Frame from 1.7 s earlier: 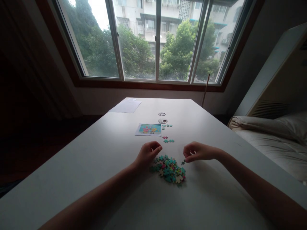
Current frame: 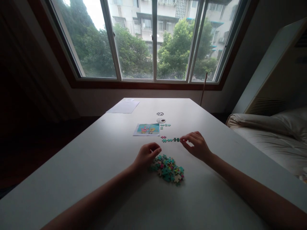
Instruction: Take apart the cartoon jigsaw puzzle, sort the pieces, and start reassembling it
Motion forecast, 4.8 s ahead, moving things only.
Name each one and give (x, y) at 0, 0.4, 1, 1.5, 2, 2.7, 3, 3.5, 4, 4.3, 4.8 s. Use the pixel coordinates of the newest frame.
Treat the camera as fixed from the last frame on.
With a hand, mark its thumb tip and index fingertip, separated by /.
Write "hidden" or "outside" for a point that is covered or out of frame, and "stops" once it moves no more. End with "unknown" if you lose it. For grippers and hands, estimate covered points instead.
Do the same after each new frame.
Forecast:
teal jigsaw piece: hidden hidden hidden hidden hidden (184, 168) (184, 167) (186, 165) (172, 149) (170, 150) (168, 150)
left hand: (161, 149)/(160, 153) (161, 150)/(160, 153) (162, 150)/(160, 153) (162, 149)/(161, 153) (163, 150)/(162, 153) (162, 150)/(161, 153) (163, 150)/(161, 153) (162, 149)/(161, 153) (168, 154)/(168, 156) (167, 152)/(167, 155) (166, 150)/(165, 153)
right hand: (182, 142)/(181, 142) (185, 139)/(183, 138) (185, 139)/(183, 139) (182, 141)/(181, 141) (179, 143)/(176, 143) (186, 174)/(182, 167) (188, 170)/(184, 163) (191, 171)/(187, 164) (174, 152)/(173, 146) (172, 153)/(171, 147) (173, 151)/(171, 149)

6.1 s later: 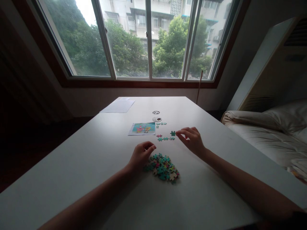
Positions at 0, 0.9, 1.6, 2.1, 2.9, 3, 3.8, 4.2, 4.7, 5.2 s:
teal jigsaw piece: (173, 134) (159, 127) stops
teal jigsaw piece: hidden hidden hidden (166, 158) (164, 153) (164, 154) (164, 151) (175, 133) (176, 136) (178, 139)
left hand: (155, 146)/(155, 150) (154, 145)/(154, 149) (155, 145)/(154, 149) (157, 151)/(158, 153) (162, 157)/(162, 152) (162, 157)/(163, 153) (160, 155)/(161, 149) (157, 153)/(160, 151) (157, 154)/(161, 153) (157, 154)/(161, 154)
right hand: (178, 135)/(176, 134) (161, 126)/(160, 127) (164, 147)/(164, 147) (169, 161)/(167, 157) (168, 156)/(167, 152) (168, 157)/(167, 152) (169, 152)/(169, 151) (181, 136)/(180, 135) (181, 137)/(181, 138) (181, 139)/(180, 139)

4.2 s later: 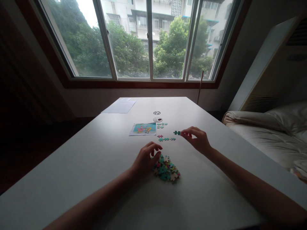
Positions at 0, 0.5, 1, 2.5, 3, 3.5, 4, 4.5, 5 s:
green jigsaw piece: hidden hidden hidden (161, 158) (163, 150) (165, 151) (174, 137) (172, 136) (167, 126)
left hand: (159, 153)/(162, 151) (158, 153)/(162, 153) (159, 153)/(162, 154) (162, 158)/(161, 159) (164, 150)/(161, 152) (163, 151)/(161, 151) (156, 154)/(157, 155) stops
right hand: (182, 136)/(181, 135) (182, 137)/(182, 137) (183, 139)/(182, 139) (174, 149)/(173, 150) (169, 155)/(168, 152) (170, 152)/(169, 152) (179, 139)/(178, 138) (177, 138)/(176, 137) (170, 127)/(170, 127)

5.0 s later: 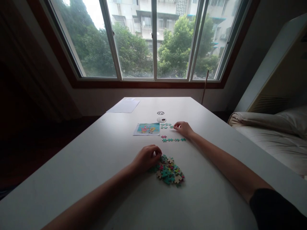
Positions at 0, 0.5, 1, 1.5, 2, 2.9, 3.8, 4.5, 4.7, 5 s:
multicolored jigsaw piece: hidden hidden hidden (164, 160) (162, 151) (166, 157) (175, 139) (162, 131) stops
left hand: (159, 155)/(161, 156) (159, 155)/(161, 156) (162, 159)/(164, 156) (164, 161)/(164, 159) (162, 148)/(163, 149) (165, 151)/(164, 146) (164, 160)/(165, 157) (161, 158)/(162, 157) stops
right hand: (174, 128)/(174, 128) (170, 127)/(170, 127) (171, 130)/(170, 130) (175, 151)/(173, 152) (172, 155)/(170, 155) (170, 161)/(169, 154) (178, 144)/(177, 138) (162, 132)/(164, 130) stops

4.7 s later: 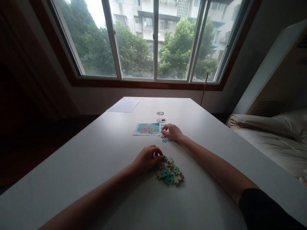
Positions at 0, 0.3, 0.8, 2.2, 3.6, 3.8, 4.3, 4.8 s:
teal and pink jigsaw piece: hidden hidden (163, 150) (175, 140) (170, 137) stops
green jigsaw piece: hidden hidden hidden hidden hidden (164, 157) (169, 154) (170, 153)
left hand: (162, 157)/(162, 157) (162, 156)/(162, 157) (163, 148)/(160, 151) (162, 156)/(165, 155) (163, 158)/(164, 156) (163, 156)/(163, 156) (169, 154)/(166, 156) (169, 154)/(166, 155)
right hand: (163, 131)/(163, 131) (163, 131)/(162, 131) (170, 149)/(170, 149) (180, 143)/(179, 142) (172, 136)/(172, 136) (174, 141)/(173, 141) (174, 156)/(173, 154) (176, 153)/(175, 153)

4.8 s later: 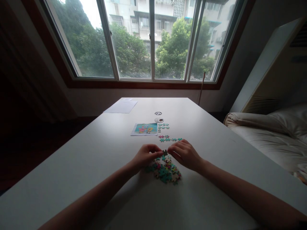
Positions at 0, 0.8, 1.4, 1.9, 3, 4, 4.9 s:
green jigsaw piece: (165, 152) (175, 138) (165, 129) (162, 131) stops
green patterned jigsaw piece: hidden hidden hidden hidden (167, 161) (167, 158) (166, 153)
left hand: (164, 153)/(162, 155) (157, 152)/(157, 155) (155, 152)/(156, 154) (155, 152)/(156, 154) (157, 151)/(157, 154) (162, 158)/(165, 158) (164, 154)/(164, 156)
right hand: (171, 152)/(170, 152) (180, 138)/(179, 138) (168, 130)/(168, 130) (165, 131)/(165, 131) (171, 165)/(167, 160) (171, 159)/(170, 159) (171, 154)/(170, 152)

